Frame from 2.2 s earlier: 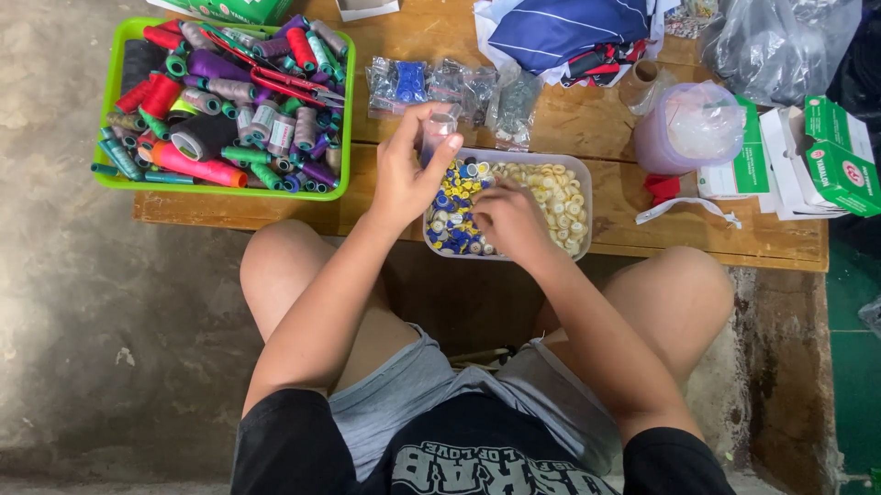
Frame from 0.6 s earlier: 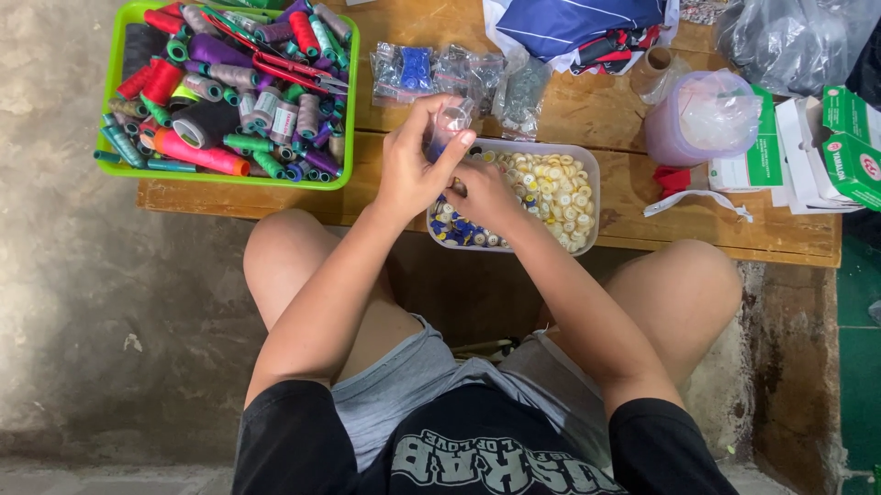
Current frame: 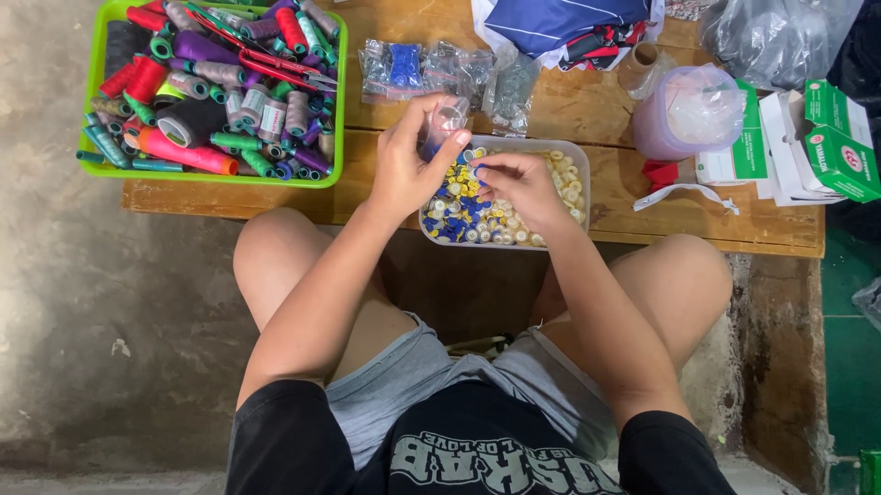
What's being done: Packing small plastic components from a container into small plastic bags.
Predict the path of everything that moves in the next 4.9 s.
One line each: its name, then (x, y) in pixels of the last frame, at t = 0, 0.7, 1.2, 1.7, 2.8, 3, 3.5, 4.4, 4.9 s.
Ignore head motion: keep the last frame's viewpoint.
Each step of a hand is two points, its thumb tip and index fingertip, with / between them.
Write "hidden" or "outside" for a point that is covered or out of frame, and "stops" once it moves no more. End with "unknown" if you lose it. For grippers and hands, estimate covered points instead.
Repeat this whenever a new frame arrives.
small clear plastic zip bag: (443, 127) (479, 154) (495, 165) (481, 158) (493, 176) (496, 179) (481, 158) (488, 161) (433, 110)
small blue plastic buttons: (480, 172) (531, 183) (593, 153) hidden (509, 168) (508, 168) (507, 163) (505, 152) hidden
left hand: (464, 133)/(451, 106) (503, 163)/(495, 137) (514, 172)/(512, 152) (500, 174)/(493, 144) (514, 196)/(507, 165) (515, 195)/(508, 163) (506, 171)/(494, 138) (509, 174)/(504, 141) (453, 116)/(441, 87)
right hand: (478, 172)/(472, 161) (527, 182)/(527, 170) (589, 160)/(580, 154) (627, 91)/(623, 86) (517, 174)/(505, 161) (519, 173)/(505, 161) (551, 132)/(551, 114) (515, 144)/(502, 139) (469, 175)/(458, 167)

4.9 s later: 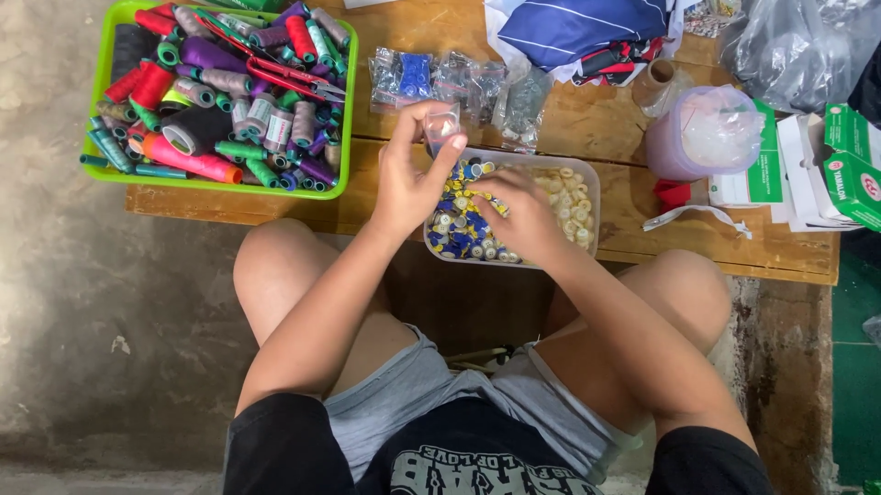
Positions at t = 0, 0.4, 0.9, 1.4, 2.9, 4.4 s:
small clear plastic zip bag: (440, 132) (439, 136) (446, 140) stops
left hand: (461, 138)/(449, 109) (458, 144)/(445, 115) (466, 149)/(452, 123) stops
right hand: (475, 195)/(464, 186) (439, 205)/(434, 196) (445, 202)/(440, 195) (462, 188)/(455, 187) (468, 181)/(474, 189) (467, 159)/(471, 178)

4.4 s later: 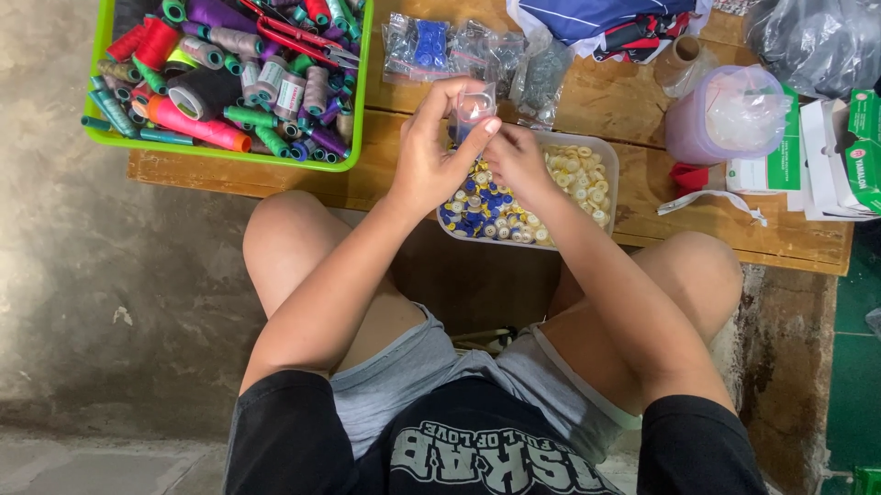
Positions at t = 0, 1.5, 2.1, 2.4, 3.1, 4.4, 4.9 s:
small clear plastic zip bag: (474, 111) (519, 172) (527, 179) (525, 187) (528, 179) (529, 168) (496, 117)
small blue plastic buttons: hidden (534, 157) hidden hidden (589, 150) hidden hidden
left hand: (493, 122)/(480, 93) (545, 190)/(543, 154) (555, 185)/(561, 162) (549, 194)/(547, 186) (545, 191)/(532, 176) (544, 178)/(539, 169) (512, 123)/(514, 119)
right hand: (484, 132)/(487, 152) (543, 165)/(543, 159) (539, 188)/(547, 199) (540, 184)/(540, 189) (590, 139)/(581, 130) (562, 148)/(541, 138) (565, 138)/(558, 124)

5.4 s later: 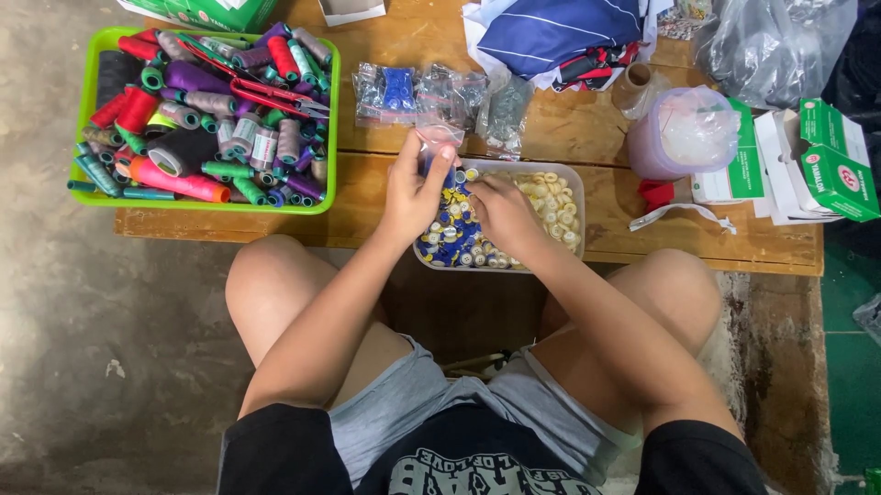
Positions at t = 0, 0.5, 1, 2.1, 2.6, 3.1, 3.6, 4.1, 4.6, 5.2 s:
small clear plastic zip bag: (438, 148) (437, 154) (442, 157) (437, 154) (444, 157) (442, 156) (438, 156) (442, 157) (451, 161) (479, 179)
left hand: (449, 145)/(451, 144) (451, 151)/(447, 156) (453, 153)/(450, 159) (448, 149)/(447, 156) (455, 154)/(452, 160) (451, 152)/(450, 159) (450, 152)/(448, 158) (454, 155)/(451, 159) (469, 164)/(456, 164) (485, 191)/(474, 180)
right hand: (473, 195)/(464, 187) (468, 198)/(463, 192) (471, 201)/(465, 195) (473, 197)/(470, 201) (465, 206)/(463, 201) (469, 209)/(466, 204) (483, 193)/(471, 191) (484, 192)/(476, 195) (499, 188)/(487, 175) (511, 178)/(493, 154)

